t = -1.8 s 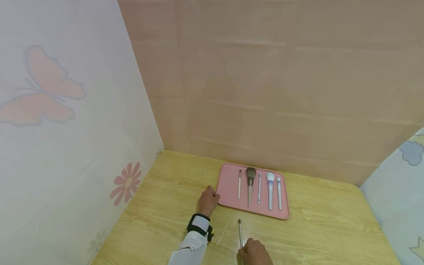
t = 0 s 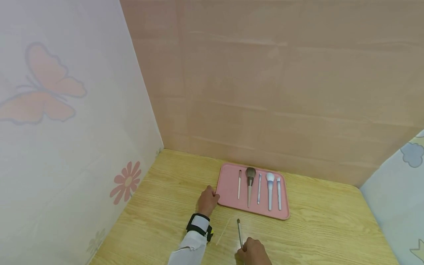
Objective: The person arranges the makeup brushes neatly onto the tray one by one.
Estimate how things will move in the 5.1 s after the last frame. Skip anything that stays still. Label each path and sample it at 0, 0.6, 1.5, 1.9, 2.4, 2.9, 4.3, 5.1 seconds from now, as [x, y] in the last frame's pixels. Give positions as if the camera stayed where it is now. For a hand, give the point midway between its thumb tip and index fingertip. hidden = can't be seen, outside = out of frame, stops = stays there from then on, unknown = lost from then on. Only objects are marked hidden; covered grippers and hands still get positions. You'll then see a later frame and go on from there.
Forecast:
slim white makeup brush with a small dark tip: [240, 237] [241, 234] [241, 218] [239, 209] [235, 199] [235, 193] [232, 181] [231, 180]
right hand: [244, 261] [245, 256] [245, 234] [242, 223] [238, 213] [239, 207] [234, 192] [233, 187]

